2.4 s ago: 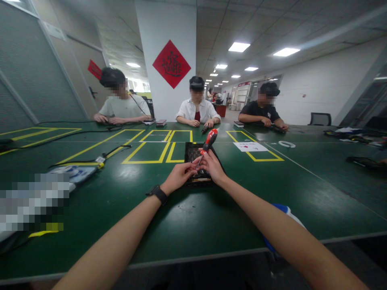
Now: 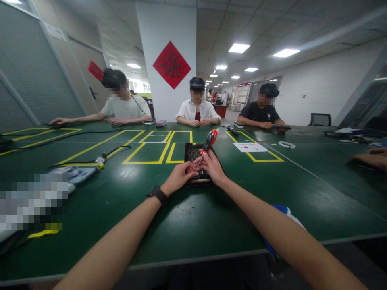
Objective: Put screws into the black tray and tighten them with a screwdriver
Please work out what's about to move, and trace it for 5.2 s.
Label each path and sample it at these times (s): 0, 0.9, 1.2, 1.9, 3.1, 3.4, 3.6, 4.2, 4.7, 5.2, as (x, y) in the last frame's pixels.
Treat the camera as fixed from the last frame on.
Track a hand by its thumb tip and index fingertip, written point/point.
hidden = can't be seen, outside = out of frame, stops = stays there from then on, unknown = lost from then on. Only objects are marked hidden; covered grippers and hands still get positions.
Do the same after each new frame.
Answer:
red and black screwdriver: (208, 144) (207, 145) (206, 145) (207, 144) (207, 144) (220, 152) (225, 155) (222, 158) stops
left hand: (199, 173)/(196, 172) (198, 173)/(198, 171) (197, 173)/(197, 172) (197, 172)/(198, 172) (198, 173)/(197, 172) (192, 162)/(193, 162) (187, 159)/(186, 157) (186, 163)/(189, 161) stops

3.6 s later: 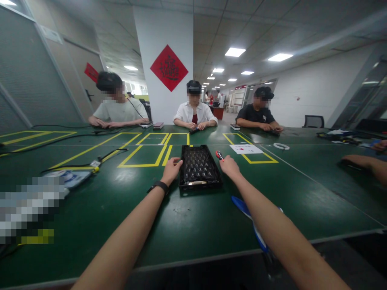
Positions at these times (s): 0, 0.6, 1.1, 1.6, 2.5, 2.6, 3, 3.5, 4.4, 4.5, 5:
right hand: (221, 160)/(225, 160) (200, 168)/(200, 166) (197, 171)/(199, 170) (201, 178)/(199, 178) (200, 178)/(200, 180) (200, 178)/(200, 180) (200, 177)/(199, 179) (201, 175)/(198, 174) (202, 180)/(199, 178) stops

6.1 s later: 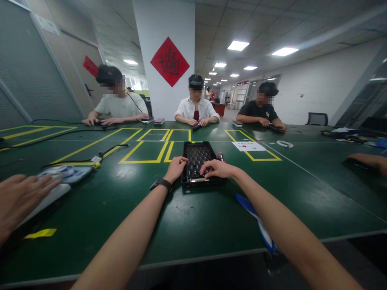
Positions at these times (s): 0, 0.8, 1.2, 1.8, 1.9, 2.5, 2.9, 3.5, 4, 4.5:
red and black screwdriver: (221, 157) (221, 157) (221, 157) (222, 144) (220, 141) (210, 141) (217, 137) (217, 144) stops
left hand: (185, 162)/(188, 161) (185, 162)/(188, 161) (185, 162)/(188, 161) (196, 160)/(197, 159) (203, 162)/(203, 163) (206, 168)/(207, 170) (208, 166)/(204, 167) (208, 168)/(205, 169) (208, 168)/(208, 167) (209, 169)/(207, 165)
right hand: (206, 178)/(201, 175) (206, 179)/(202, 175) (216, 154)/(215, 156) (220, 149)/(218, 154) (216, 146)/(213, 150) (207, 152)/(203, 154) (209, 150)/(208, 152) (208, 154)/(208, 154) (208, 154)/(204, 154) (209, 153)/(204, 153)

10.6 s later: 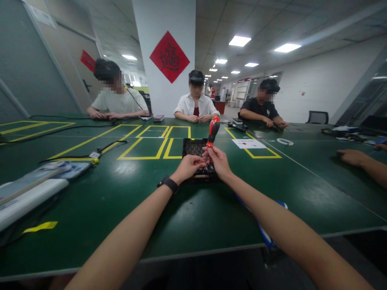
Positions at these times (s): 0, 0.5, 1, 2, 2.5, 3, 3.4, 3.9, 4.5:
red and black screwdriver: (212, 137) (211, 137) (213, 139) (211, 138) (212, 139) (215, 139) (214, 139) (217, 144) (219, 150)
left hand: (207, 165)/(208, 166) (207, 164)/(207, 165) (207, 164)/(207, 163) (208, 166)/(208, 167) (209, 167)/(206, 168) (209, 166)/(206, 165) (207, 163)/(206, 164) (195, 155)/(198, 152) (189, 152)/(192, 152)
right hand: (210, 149)/(205, 150) (208, 151)/(206, 150) (207, 152)/(210, 152) (208, 151)/(205, 150) (209, 150)/(205, 149) (208, 152)/(210, 152) (211, 149)/(213, 144) unknown

